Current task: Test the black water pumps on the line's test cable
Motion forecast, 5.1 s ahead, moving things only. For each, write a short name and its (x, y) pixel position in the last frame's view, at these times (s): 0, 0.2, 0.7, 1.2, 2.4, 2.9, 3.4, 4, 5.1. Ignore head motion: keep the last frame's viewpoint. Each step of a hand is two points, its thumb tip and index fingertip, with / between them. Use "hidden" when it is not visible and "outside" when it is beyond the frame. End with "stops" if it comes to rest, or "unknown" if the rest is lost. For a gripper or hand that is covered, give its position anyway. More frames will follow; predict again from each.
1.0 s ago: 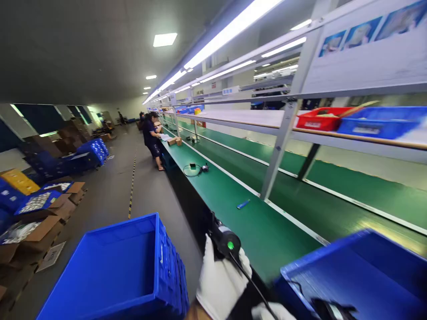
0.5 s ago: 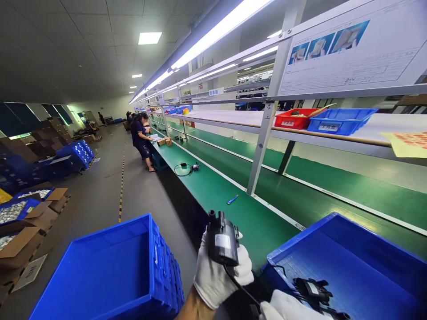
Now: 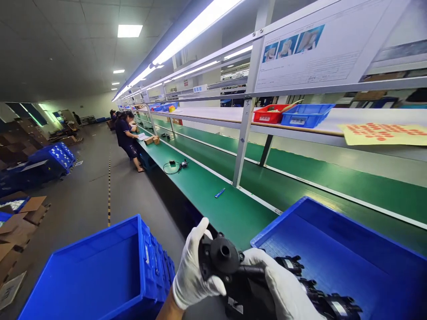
black water pump with cable: (220, 258) (221, 265) (221, 262) (224, 256) (365, 121) outside (342, 155) (255, 170) (255, 170)
left hand: (222, 290)/(203, 220) (228, 311)/(196, 224) (230, 312)/(196, 221) (230, 294)/(200, 216) (222, 239)/(226, 268) (236, 218)/(237, 214) (285, 175)/(291, 179) (270, 186)/(270, 185) (244, 229)/(258, 250)
right hand: (251, 268)/(242, 281) (250, 264)/(239, 280) (241, 274)/(238, 281) (247, 254)/(240, 270) unknown

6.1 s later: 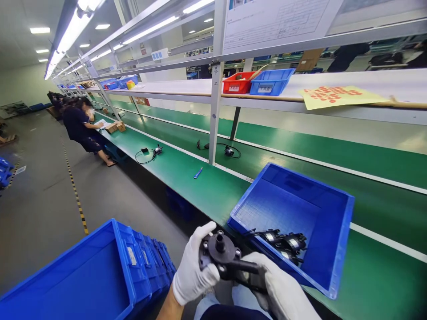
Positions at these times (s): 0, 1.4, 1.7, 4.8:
black water pump with cable: (220, 252) (240, 263) (248, 262) (266, 151)
left hand: (216, 271)/(211, 227) (249, 301)/(211, 223) (205, 262)/(213, 225) (243, 168)/(243, 169)
right hand: (252, 266)/(239, 276) (264, 262)/(251, 274) (263, 233)/(268, 267) (280, 209)/(284, 210)

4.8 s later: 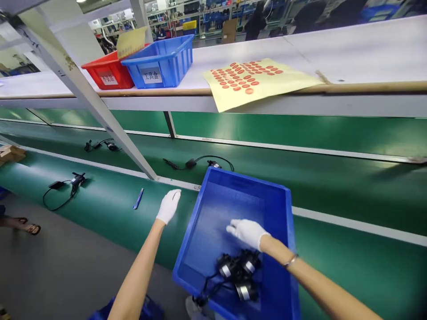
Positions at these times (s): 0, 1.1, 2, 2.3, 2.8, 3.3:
left hand: (178, 194)/(181, 192) outside unknown
right hand: (228, 234)/(233, 233) outside unknown

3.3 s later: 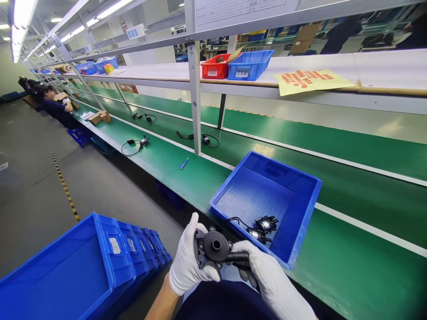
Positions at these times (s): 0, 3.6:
black water pump with cable: (215, 248) (272, 154)
left hand: (218, 288)/(194, 214) (248, 153)/(249, 150)
right hand: (247, 250)/(225, 259) (270, 154)/(273, 154)

